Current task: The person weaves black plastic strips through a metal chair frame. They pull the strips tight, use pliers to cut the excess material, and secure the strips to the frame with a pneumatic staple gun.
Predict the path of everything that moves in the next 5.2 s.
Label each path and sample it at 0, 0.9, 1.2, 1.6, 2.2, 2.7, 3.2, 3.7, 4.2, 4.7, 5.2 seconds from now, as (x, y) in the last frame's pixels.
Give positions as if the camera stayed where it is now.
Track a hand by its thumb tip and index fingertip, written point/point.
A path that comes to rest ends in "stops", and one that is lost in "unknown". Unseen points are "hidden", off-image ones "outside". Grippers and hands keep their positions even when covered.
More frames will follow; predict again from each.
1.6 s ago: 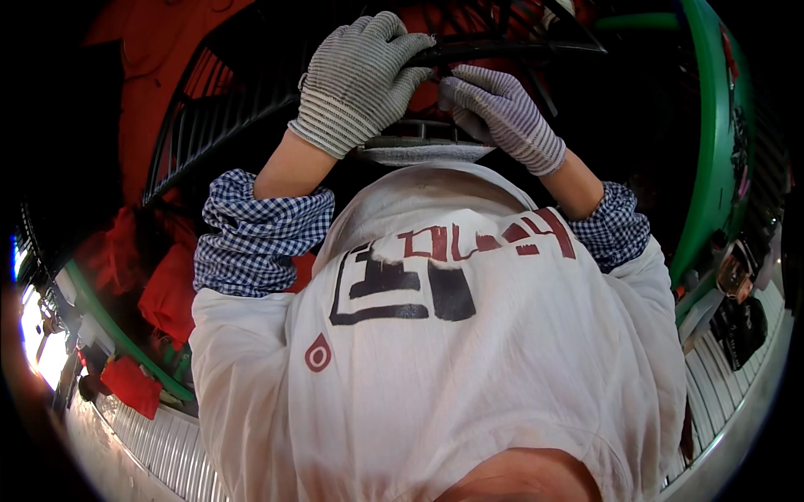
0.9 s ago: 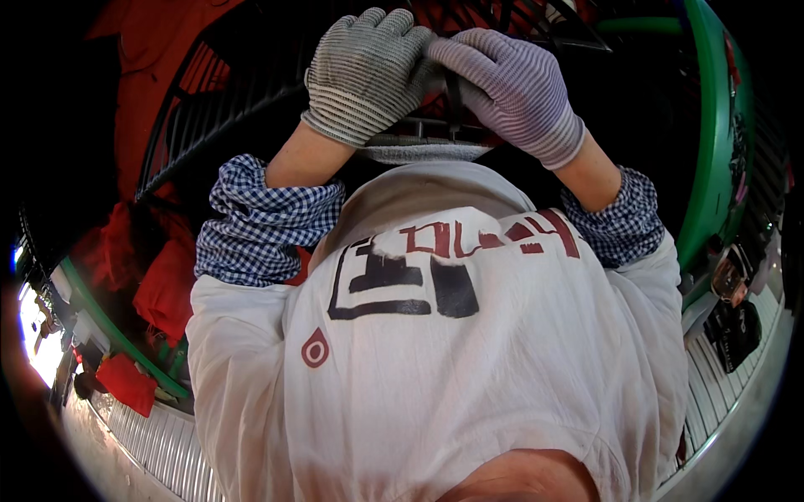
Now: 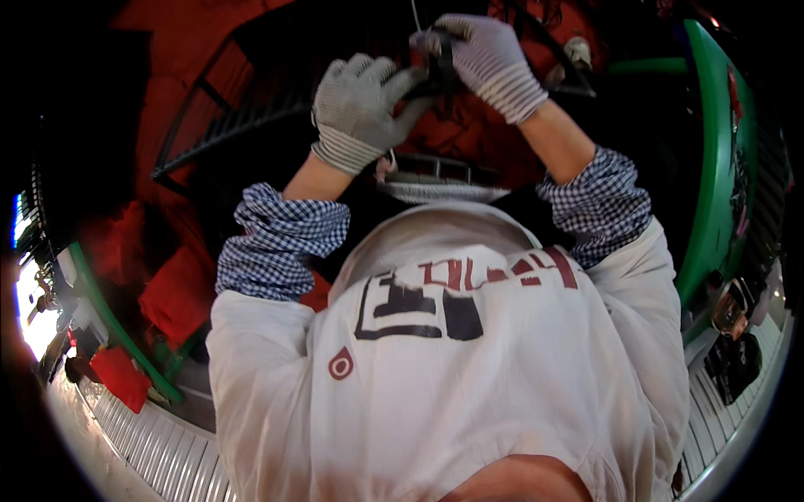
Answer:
black metal chair frame with woven strips: (358, 82) (365, 26) (376, 26) (350, 68) (363, 39) (363, 26) outside outside (412, 35) (404, 52) (405, 52)
black plastic weaving strip: (433, 48) outside outside outside outside outside outside (488, 57) (479, 107) (487, 49) (440, 8)
left hand: (418, 97)/(414, 73) (381, 132)/(386, 115) (397, 148)/(400, 119) outside outside outside outside (405, 19)/outside outside (388, 9)/(383, 3) (384, 19)/(380, 10)
right hand: (416, 37)/(426, 41) outside outside outside outside outside outside (498, 30)/(497, 30) (483, 88)/(485, 80) (489, 16)/(484, 13) (466, 7)/(470, 15)

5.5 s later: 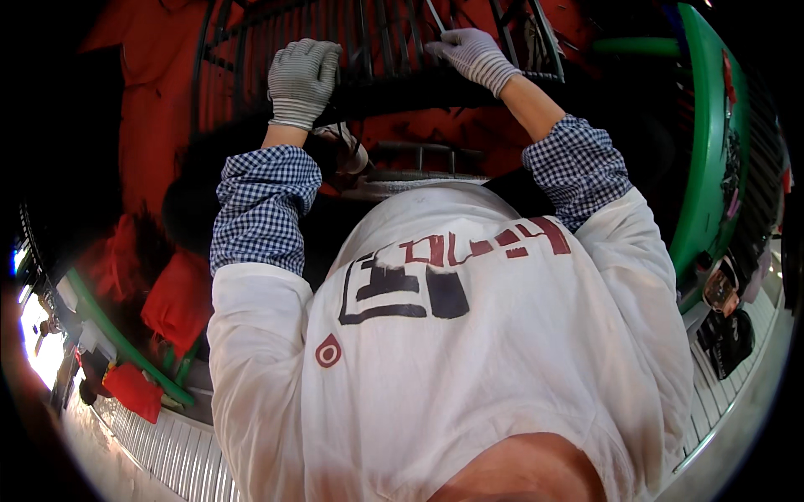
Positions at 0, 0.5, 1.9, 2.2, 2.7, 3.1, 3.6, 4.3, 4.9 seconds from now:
black metal chair frame with woven strips: (374, 63) (375, 63) (369, 53) (371, 53) (368, 48) (357, 44) (350, 4) (329, 9) (326, 6)
black plastic weaving strip: (437, 23) (427, 60) (421, 16) (418, 20) (419, 22) (422, 28) outside outside outside
left hand: (340, 49)/(335, 42) (444, 30)/(425, 32) (388, 11)/(386, 9) (399, 12)/(390, 6) (416, 9)/(400, 4) (411, 14)/(400, 18) (415, 1)/(399, 9) outside outside
right hand: (427, 45)/(437, 42) (428, 77)/(438, 81) outside outside outside/(419, 1) (410, 4)/(416, 10) outside outside (406, 0)/outside

